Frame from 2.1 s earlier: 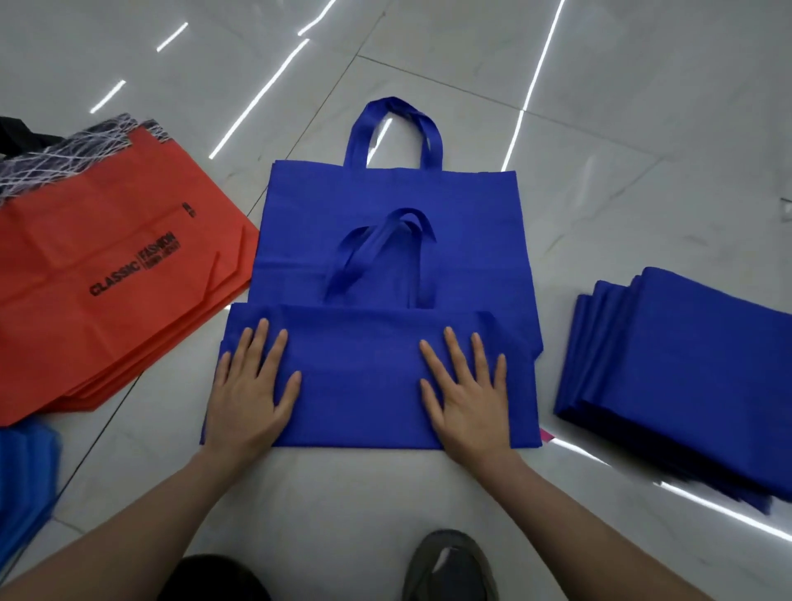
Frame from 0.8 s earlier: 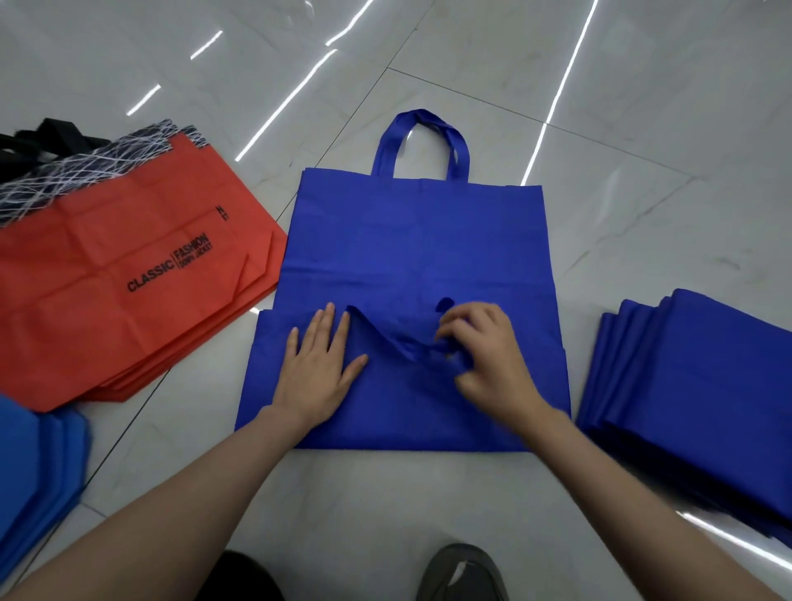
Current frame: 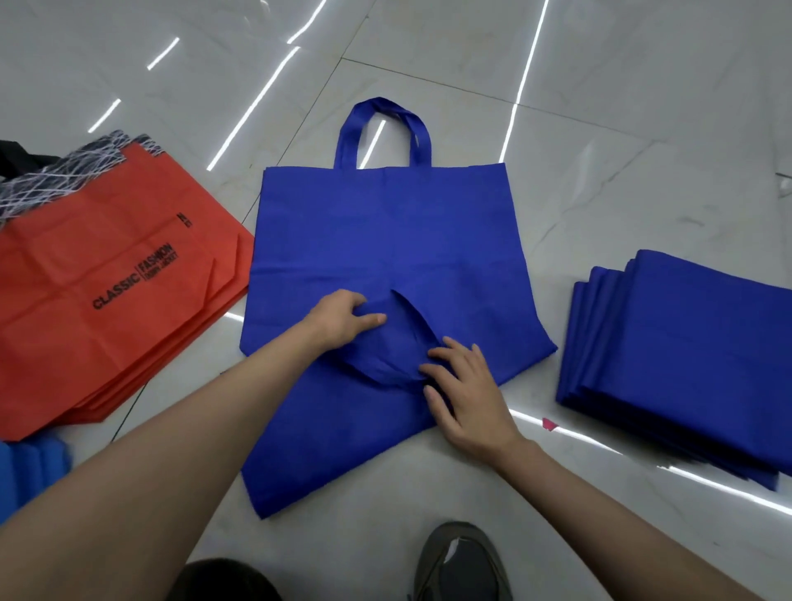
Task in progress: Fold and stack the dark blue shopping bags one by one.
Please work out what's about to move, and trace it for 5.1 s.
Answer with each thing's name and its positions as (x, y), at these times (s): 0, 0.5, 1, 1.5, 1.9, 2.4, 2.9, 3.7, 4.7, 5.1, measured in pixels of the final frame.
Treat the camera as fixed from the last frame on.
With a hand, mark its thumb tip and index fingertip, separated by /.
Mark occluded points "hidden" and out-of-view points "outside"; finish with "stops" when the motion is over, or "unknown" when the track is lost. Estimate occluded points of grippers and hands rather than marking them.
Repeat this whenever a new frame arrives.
dark blue shopping bag: (384, 366) (380, 353) (375, 345) (386, 269) (388, 273) (386, 281) (377, 304) (369, 304) (690, 303) (650, 337)
left hand: (385, 315)/(354, 321) (323, 315)/(313, 313) (323, 381)/(343, 343) (334, 292)/(315, 310) (337, 282)/(302, 270) (356, 300)/(342, 270) (331, 301)/(334, 270) (328, 289)/(317, 280) (711, 355)/(668, 277) (658, 379)/(631, 314)
right hand: (430, 381)/(421, 368) (444, 372)/(408, 332) (426, 390)/(400, 337) (414, 297)/(438, 336) (424, 271)/(439, 298) (371, 302)/(375, 274) (353, 282)/(346, 255) (415, 272)/(441, 268) outside (704, 363)/(711, 326)

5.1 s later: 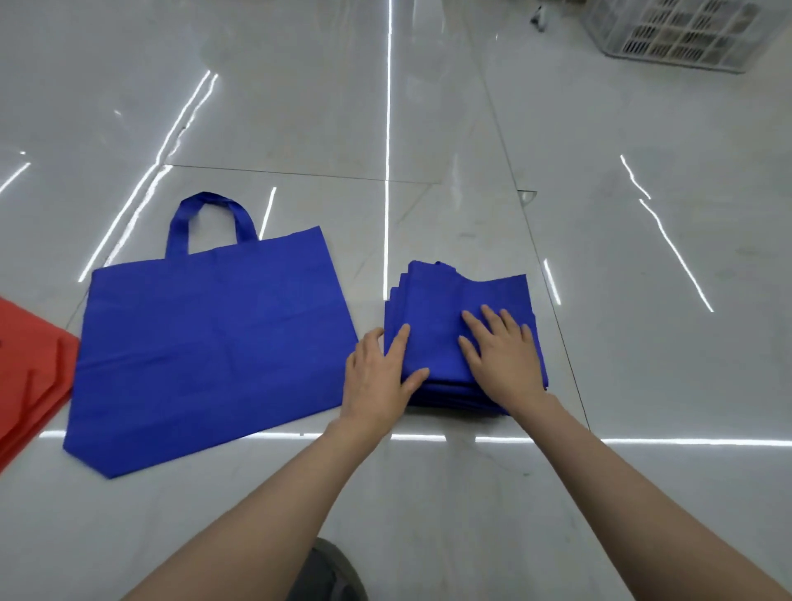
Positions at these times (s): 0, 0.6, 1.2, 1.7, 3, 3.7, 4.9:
dark blue shopping bag: (468, 328) (494, 311) stops
dark blue shopping bag: (213, 344) (213, 344) (209, 337) (163, 363) (230, 364) (231, 371) (224, 378)
left hand: (424, 357)/(400, 314) (228, 413)/(218, 382) (128, 476)/(125, 429) (14, 449)/(24, 456) (80, 423)/(57, 441) (105, 428)/(93, 406) (135, 411)/(125, 394)
right hand: (462, 335)/(467, 308) (284, 393)/(283, 376) (293, 414)/(279, 406) (322, 396)/(305, 392) (132, 413)/(134, 390) (295, 316)/(303, 289) (202, 301)/(225, 273)

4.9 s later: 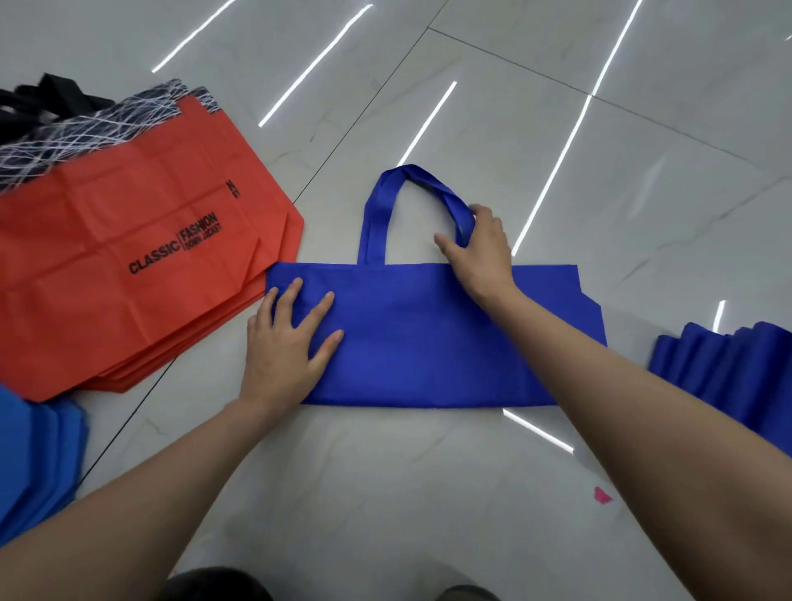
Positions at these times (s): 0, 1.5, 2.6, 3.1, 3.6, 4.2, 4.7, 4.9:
dark blue shopping bag: (427, 335) (411, 343) (408, 338) (404, 271) (410, 264) (414, 275) (389, 272) (398, 285)
left hand: (338, 332)/(326, 302) (317, 331)/(323, 322) (342, 369)/(362, 341) (357, 297)/(334, 314) (389, 304)/(380, 271) (381, 305)/(378, 274) (369, 284)/(354, 259) (378, 301)/(368, 268)
right hand: (437, 233)/(469, 206) (438, 428)/(433, 363) (459, 392)/(452, 345) (457, 264)/(464, 299) (407, 291)/(413, 253) (428, 278)/(442, 275) (408, 254)/(430, 220) (434, 280)/(450, 245)

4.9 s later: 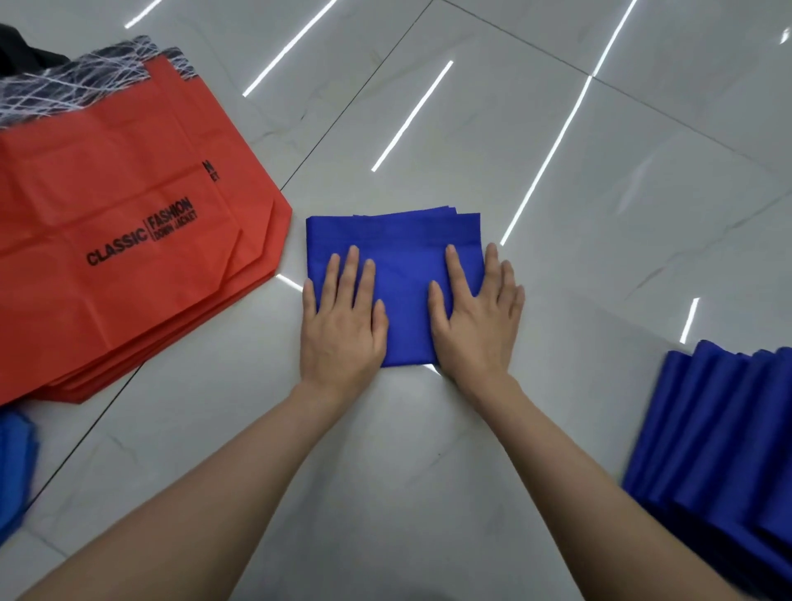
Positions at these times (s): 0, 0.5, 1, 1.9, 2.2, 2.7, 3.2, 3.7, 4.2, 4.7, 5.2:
dark blue shopping bag: (396, 288) (376, 335) (578, 430) outside outside (707, 395) (585, 327) (626, 295) (633, 315) (636, 297) (573, 300)
stack of folded dark blue bags: (718, 452) (718, 452) (718, 452) (696, 443) (668, 424) (595, 372) (518, 320) (554, 300) (552, 304) (552, 295) (520, 300)
left hand: (374, 305)/(363, 267) (326, 295)/(320, 276) (526, 334)/(527, 299) outside/(771, 363) (784, 436)/(699, 403) (683, 381)/(634, 362) (551, 321)/(515, 316) (597, 307)/(500, 210) (503, 398)/(590, 306) (584, 300)/(551, 296) (527, 287)/(488, 301)
right hand: (435, 284)/(454, 246) (443, 308)/(446, 275) (692, 450)/(700, 370) outside outside outside/(745, 410) (657, 345)/(651, 337) (699, 308)/(712, 302) (574, 442)/(624, 319) (733, 292)/(773, 290) (635, 310)/(600, 325)

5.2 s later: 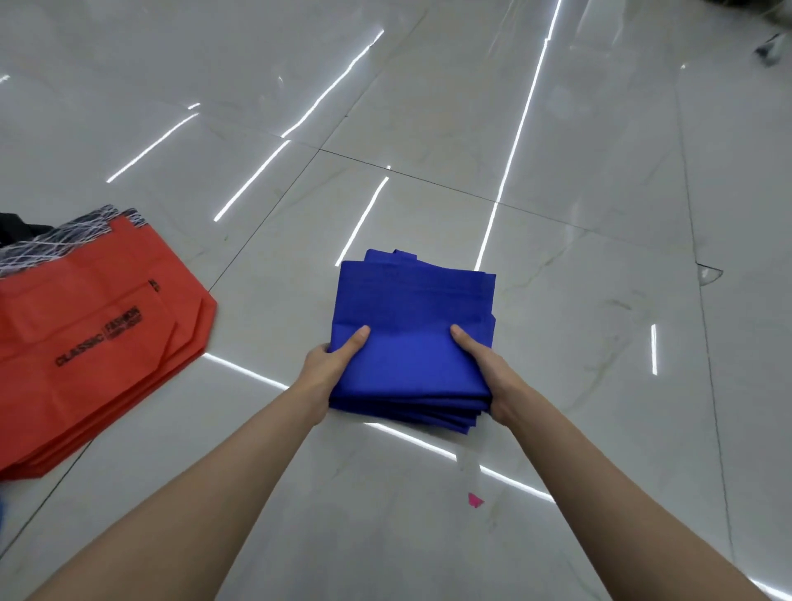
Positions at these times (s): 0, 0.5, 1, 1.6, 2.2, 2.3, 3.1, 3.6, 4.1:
dark blue shopping bag: (412, 331) (246, 298) outside outside outside outside outside outside outside
stack of folded dark blue bags: (412, 343) (262, 301) outside outside outside outside outside outside outside
left hand: (370, 326)/(359, 343) (193, 314)/(202, 314) outside unknown
right hand: (446, 329)/(446, 347) (275, 256)/(299, 269) outside outside outside outside unknown

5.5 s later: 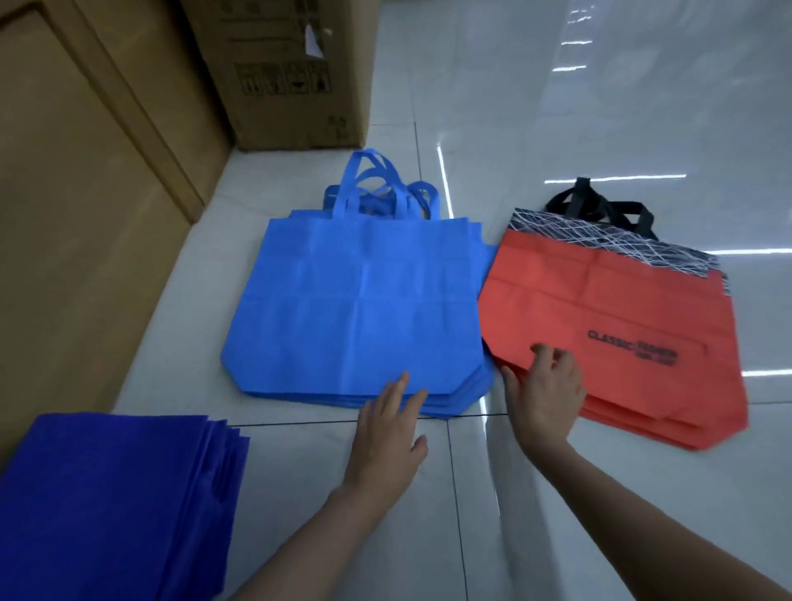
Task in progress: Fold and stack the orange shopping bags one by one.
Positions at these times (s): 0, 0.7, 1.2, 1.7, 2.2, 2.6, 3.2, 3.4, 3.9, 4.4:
stack of orange shopping bags: (613, 328) (644, 336) (655, 396) outside (642, 538) (683, 572) outside outside outside outside
orange shopping bag with black handles: (606, 322) (641, 332) (654, 393) outside (651, 544) (701, 584) outside outside outside outside
left hand: (423, 420)/(423, 373) (483, 443)/(486, 421) (492, 463)/(498, 430) outside (522, 513)/(472, 475) (541, 531)/(499, 485) outside outside outside outside
right hand: (501, 376)/(533, 357) (593, 429)/(591, 408) (614, 486)/(596, 466) outside outside outside outside outside outside outside

